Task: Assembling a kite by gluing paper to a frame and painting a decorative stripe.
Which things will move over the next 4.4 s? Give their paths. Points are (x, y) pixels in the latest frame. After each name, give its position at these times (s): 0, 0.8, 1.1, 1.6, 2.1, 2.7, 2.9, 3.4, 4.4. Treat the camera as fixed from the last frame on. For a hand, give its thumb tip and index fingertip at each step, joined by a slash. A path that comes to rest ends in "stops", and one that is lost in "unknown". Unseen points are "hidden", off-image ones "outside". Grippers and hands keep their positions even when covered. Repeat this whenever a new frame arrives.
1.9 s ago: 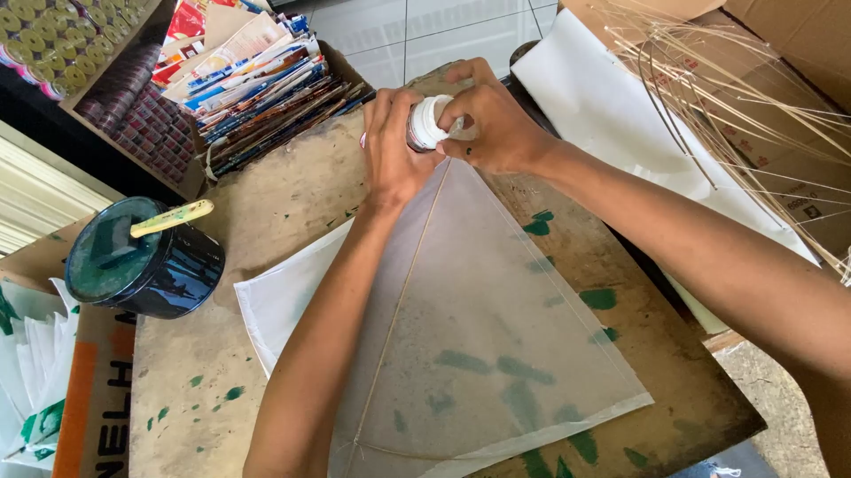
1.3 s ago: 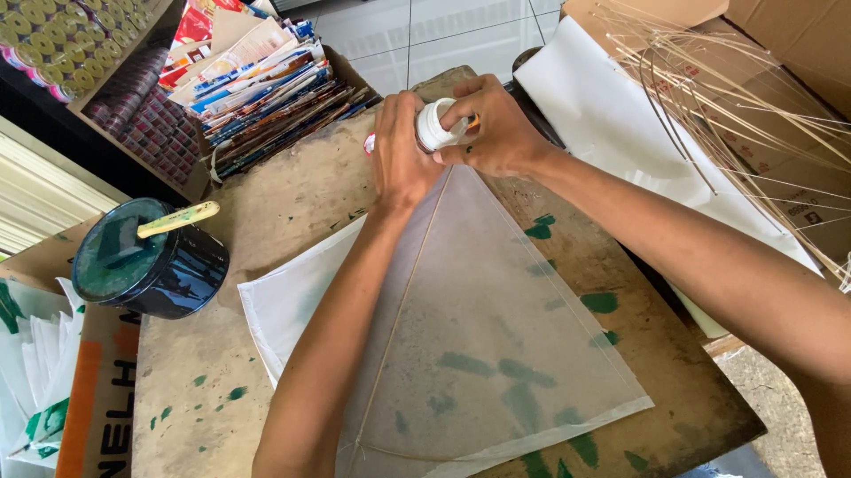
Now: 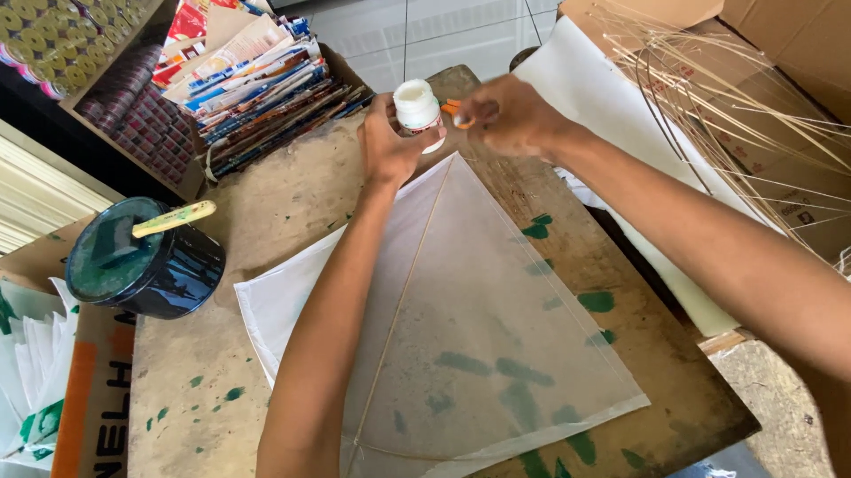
left hand: (443, 135)/(410, 97) (451, 181)/(456, 167) (449, 180)/(453, 166) (450, 181)/(453, 160) (447, 184)/(449, 162) (447, 184)/(450, 161) (447, 184)/(451, 160) (449, 190)/(459, 167) (449, 192)/(456, 169)
right hand: (484, 140)/(461, 128) (494, 159)/(466, 152) (499, 162)/(468, 152) (490, 160)/(465, 154) (495, 169)/(461, 158) (497, 174)/(462, 159) (500, 176)/(463, 160) (498, 183)/(464, 165) (502, 201)/(471, 190)

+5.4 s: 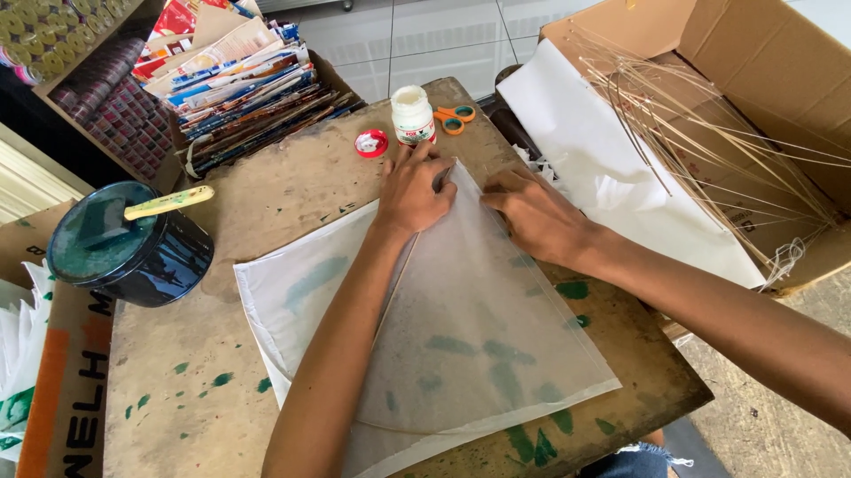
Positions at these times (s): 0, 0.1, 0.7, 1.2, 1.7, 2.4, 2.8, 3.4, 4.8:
left hand: (445, 186)/(453, 166) (445, 186)/(453, 166) (441, 186)/(451, 166) (426, 142)/(385, 115) (426, 146)/(406, 113) (424, 141)/(405, 110) (425, 144)/(405, 111) (425, 145)/(406, 111) (425, 142)/(396, 105)
right hand: (511, 213)/(481, 204) (514, 214)/(482, 205) (533, 232)/(507, 233) (451, 132)/(436, 103) (424, 136)/(414, 117) (421, 140)/(418, 115) (423, 143)/(419, 117) (421, 149)/(422, 120) (429, 137)/(425, 96)

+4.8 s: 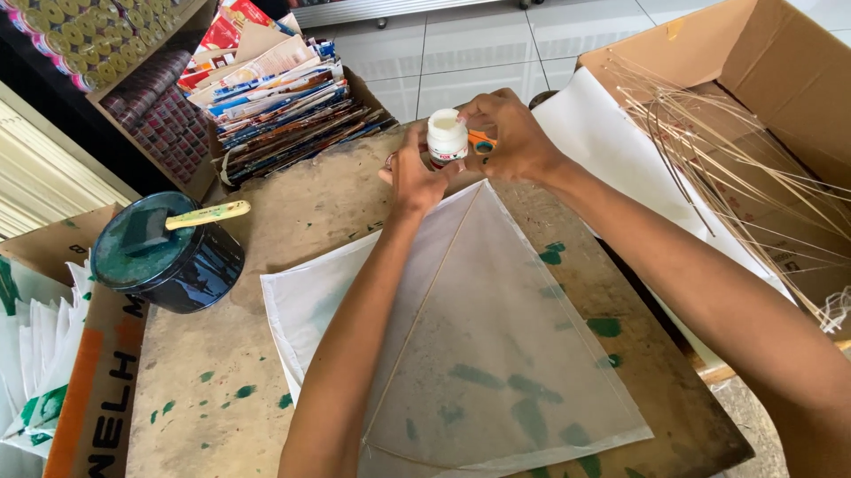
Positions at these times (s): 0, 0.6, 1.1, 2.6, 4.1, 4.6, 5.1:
left hand: (458, 162)/(431, 126) (495, 240)/(511, 234) (500, 247)/(522, 240) (494, 252)/(517, 241) (487, 258)/(512, 246) (485, 254)/(510, 242) (456, 161)/(409, 129)
right hand: (465, 161)/(462, 120) (554, 246)/(538, 225) (565, 260)/(531, 245) (568, 261)/(524, 244) (591, 305)/(547, 290) (589, 288)/(553, 274) (468, 139)/(455, 106)

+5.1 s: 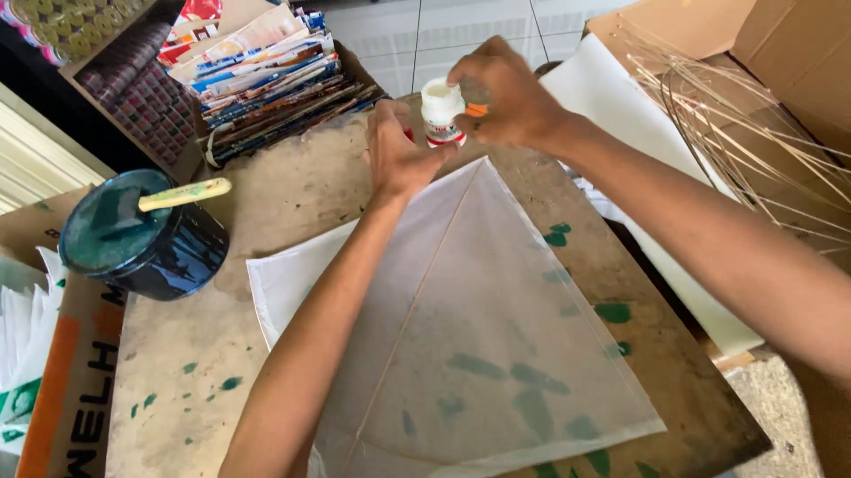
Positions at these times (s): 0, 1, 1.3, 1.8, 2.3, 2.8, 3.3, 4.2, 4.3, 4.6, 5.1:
white glue jar: (443, 114) (435, 120) (438, 119) (441, 122) (442, 123) (443, 124) (443, 121) (427, 129) stops
left hand: (454, 145)/(404, 111) (459, 146)/(433, 123) (459, 147)/(432, 121) (459, 147)/(432, 122) (459, 151)/(434, 123) (457, 153)/(432, 124) (460, 149)/(434, 120) (510, 272)/(531, 261) (512, 279)/(532, 267) stops
right hand: (468, 121)/(453, 85) (444, 142)/(448, 112) (451, 144)/(445, 110) (458, 141)/(449, 114) (457, 146)/(449, 121) (457, 148)/(454, 124) (461, 141)/(452, 102) (567, 257)/(548, 234) (574, 269)/(549, 251) (593, 275)/(557, 273) (595, 279)/(551, 276)

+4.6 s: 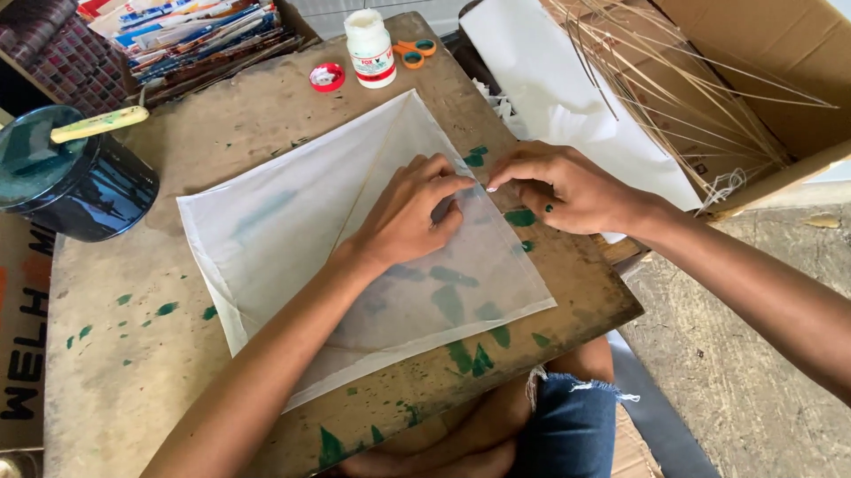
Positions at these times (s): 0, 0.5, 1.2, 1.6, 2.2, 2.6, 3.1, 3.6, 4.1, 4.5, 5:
left hand: (453, 205)/(473, 190) (454, 206)/(472, 190) (451, 206)/(470, 189) (450, 206)/(468, 190) (458, 209)/(466, 191) (483, 231)/(465, 187) (467, 236)/(478, 202) (466, 235)/(477, 212) stops
right hand: (524, 191)/(492, 191) (526, 196)/(488, 196) (524, 203)/(487, 201) (528, 212)/(487, 209) (551, 234)/(502, 230) (555, 240)/(508, 234) (556, 242)/(504, 232) (560, 248)/(514, 241) (540, 253)/(531, 252) (535, 270)/(539, 274) (560, 249)/(516, 244)

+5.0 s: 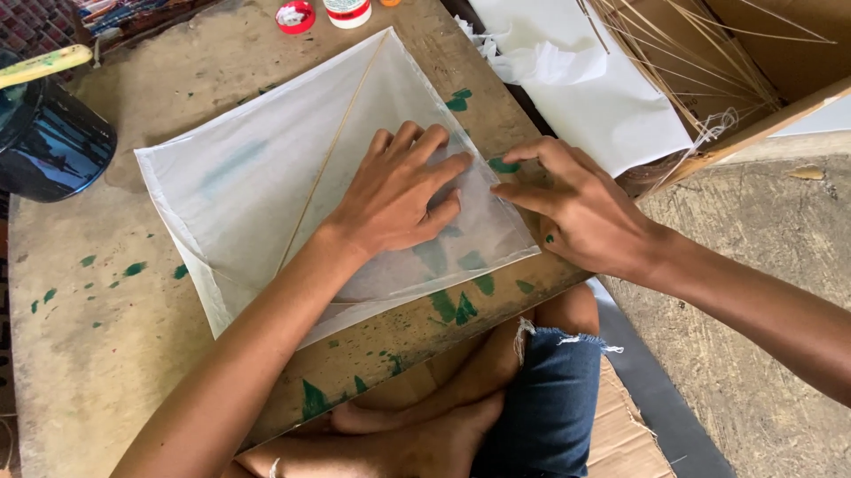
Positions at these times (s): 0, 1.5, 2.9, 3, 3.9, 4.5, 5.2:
white glue jar: (347, 11) (347, 11) outside outside outside outside outside
left hand: (449, 191)/(464, 165) (447, 140)/(458, 141) (377, 24)/outside (378, 24)/outside (377, 28)/outside (364, 12)/outside (460, 199)/(482, 182)
right hand: (548, 198)/(503, 194) (530, 131)/(487, 132) (364, 27)/outside (365, 28)/outside (366, 27)/outside (394, 11)/outside (520, 178)/(495, 157)

